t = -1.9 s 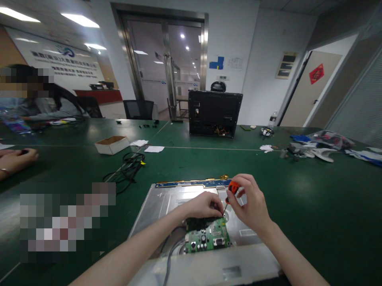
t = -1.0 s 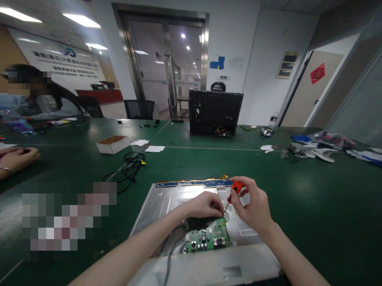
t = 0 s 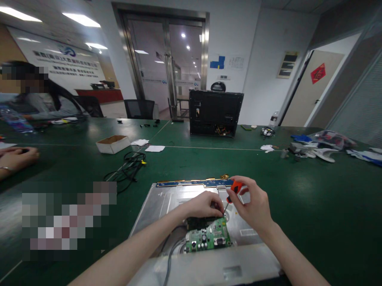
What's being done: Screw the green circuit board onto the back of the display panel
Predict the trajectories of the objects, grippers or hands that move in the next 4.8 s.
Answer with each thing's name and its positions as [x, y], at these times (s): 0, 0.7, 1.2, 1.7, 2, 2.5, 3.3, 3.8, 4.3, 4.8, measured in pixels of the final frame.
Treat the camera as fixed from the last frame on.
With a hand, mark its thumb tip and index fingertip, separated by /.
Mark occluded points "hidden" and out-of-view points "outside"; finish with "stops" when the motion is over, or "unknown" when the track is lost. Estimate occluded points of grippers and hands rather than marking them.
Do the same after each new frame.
left hand: [221, 216]/[224, 217] [223, 218]/[225, 218] [224, 218]/[224, 217] [224, 219]/[224, 217] [224, 219]/[225, 219] [224, 218]/[226, 218] [224, 218]/[225, 218] [224, 218]/[224, 218] [223, 217]/[224, 215] [194, 194]/[195, 192]

